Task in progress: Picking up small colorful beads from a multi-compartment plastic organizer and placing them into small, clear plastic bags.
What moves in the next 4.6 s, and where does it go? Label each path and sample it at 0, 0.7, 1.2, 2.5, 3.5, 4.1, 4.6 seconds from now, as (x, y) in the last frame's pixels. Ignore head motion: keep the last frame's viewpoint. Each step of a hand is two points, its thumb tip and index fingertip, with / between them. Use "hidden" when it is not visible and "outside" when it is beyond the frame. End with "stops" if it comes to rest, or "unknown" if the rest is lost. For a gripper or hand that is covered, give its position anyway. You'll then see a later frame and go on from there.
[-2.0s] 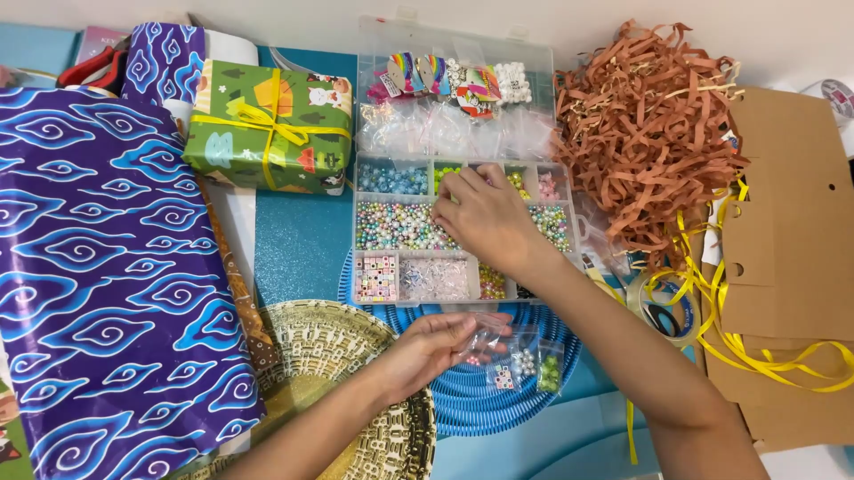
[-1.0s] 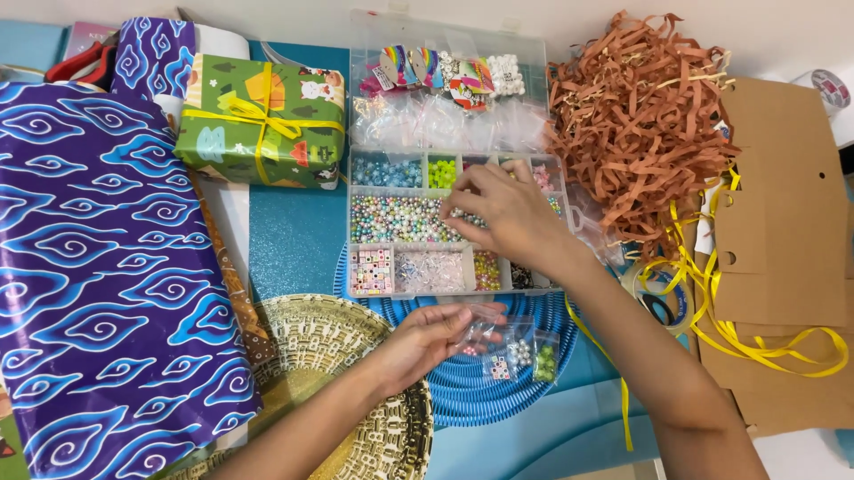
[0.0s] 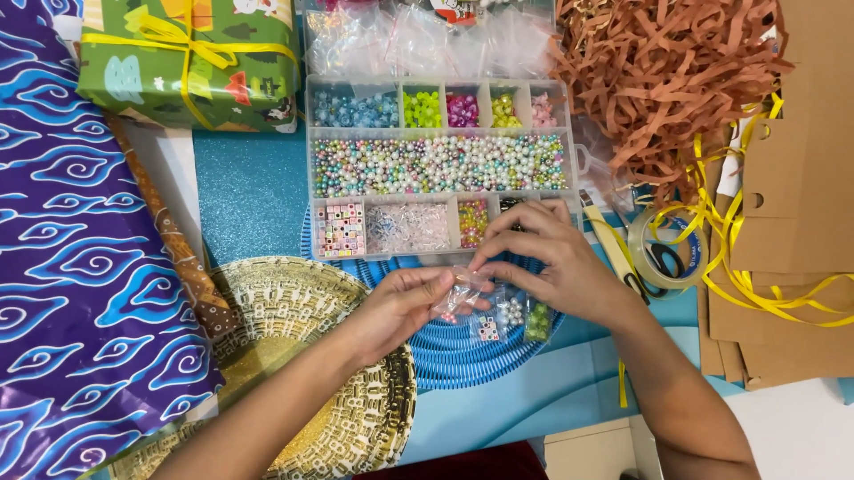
right hand: (481, 265)/(476, 257) (492, 232)/(481, 237) (428, 188)/(426, 189) (425, 200)/(428, 187) (479, 260)/(470, 252) stops

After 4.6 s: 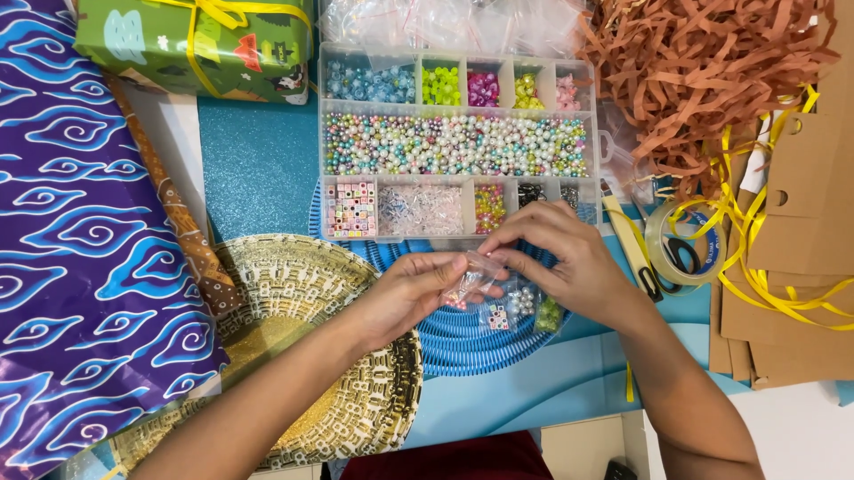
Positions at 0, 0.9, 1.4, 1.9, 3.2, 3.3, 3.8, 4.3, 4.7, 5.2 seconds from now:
right hand: (493, 253)/(484, 247) (496, 257)/(483, 255) (500, 249)/(489, 244) (447, 168)/(448, 169) (444, 164)/(453, 174) (447, 167)/(451, 175) (465, 185)/(466, 179) (499, 256)/(494, 252) (493, 264)/(492, 260) (491, 270)/(492, 265)

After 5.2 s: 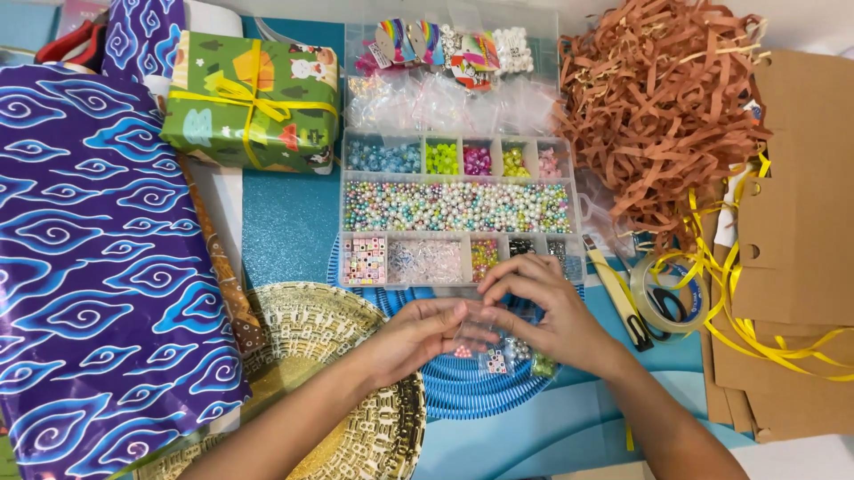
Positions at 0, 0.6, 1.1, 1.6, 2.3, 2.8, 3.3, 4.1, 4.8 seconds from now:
right hand: (484, 313)/(485, 309) (418, 197)/(410, 189) (436, 179)/(420, 184) (447, 193)/(402, 196) (426, 187)/(414, 192) (417, 184)/(408, 190) (399, 196)/(400, 191) (459, 268)/(461, 259) (491, 308)/(492, 307)

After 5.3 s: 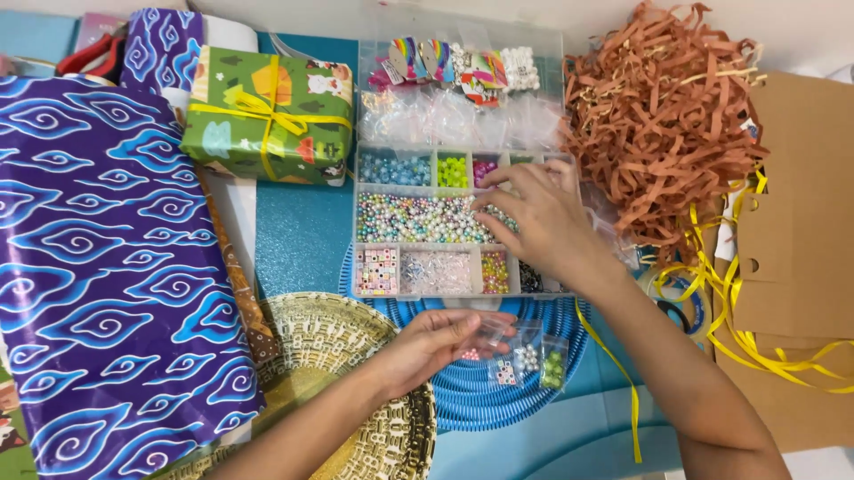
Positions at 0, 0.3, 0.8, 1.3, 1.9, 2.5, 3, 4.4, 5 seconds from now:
right hand: (476, 221)/(478, 204) (406, 219)/(390, 210) (382, 221)/(382, 214) (379, 216)/(391, 213) (494, 308)/(492, 304) (491, 324)/(499, 318) (513, 296)/(512, 286) (478, 241)/(469, 214) (501, 223)/(501, 221)

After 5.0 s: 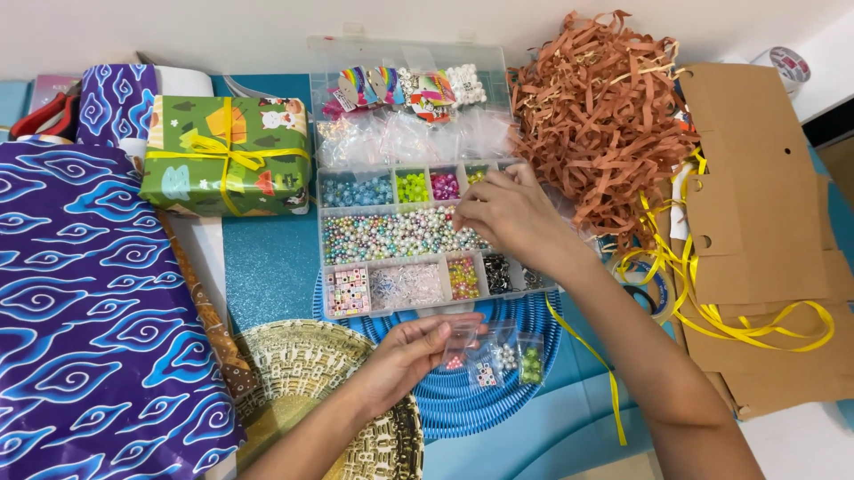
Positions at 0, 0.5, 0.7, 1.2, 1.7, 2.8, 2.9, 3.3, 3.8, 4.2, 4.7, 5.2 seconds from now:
right hand: (461, 229)/(461, 227) (448, 255)/(445, 251) (474, 238)/(473, 252) (468, 244)/(455, 248) (471, 241)/(464, 253) (534, 210)/(527, 224) (542, 205)/(523, 228) (522, 226)/(494, 210) (512, 231)/(500, 243) (504, 237)/(501, 245) (513, 234)/(510, 242) (510, 236)/(515, 245)

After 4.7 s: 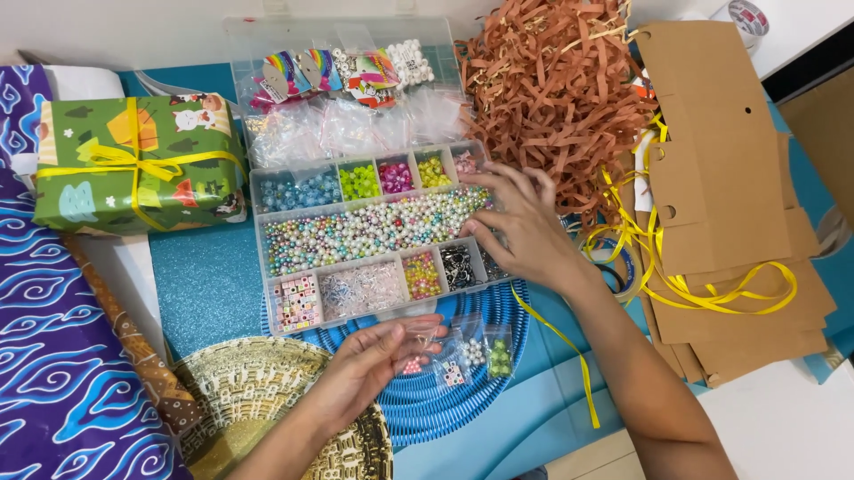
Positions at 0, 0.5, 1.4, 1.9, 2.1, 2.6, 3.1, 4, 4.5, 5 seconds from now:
right hand: (468, 227)/(468, 234) (466, 229)/(474, 236) (477, 232)/(484, 231) (460, 264)/(458, 261) (424, 311)/(427, 311) (429, 292)/(426, 300) (449, 240)/(438, 239) (440, 240)/(436, 238) (439, 241)/(435, 241) (440, 240)/(437, 245)

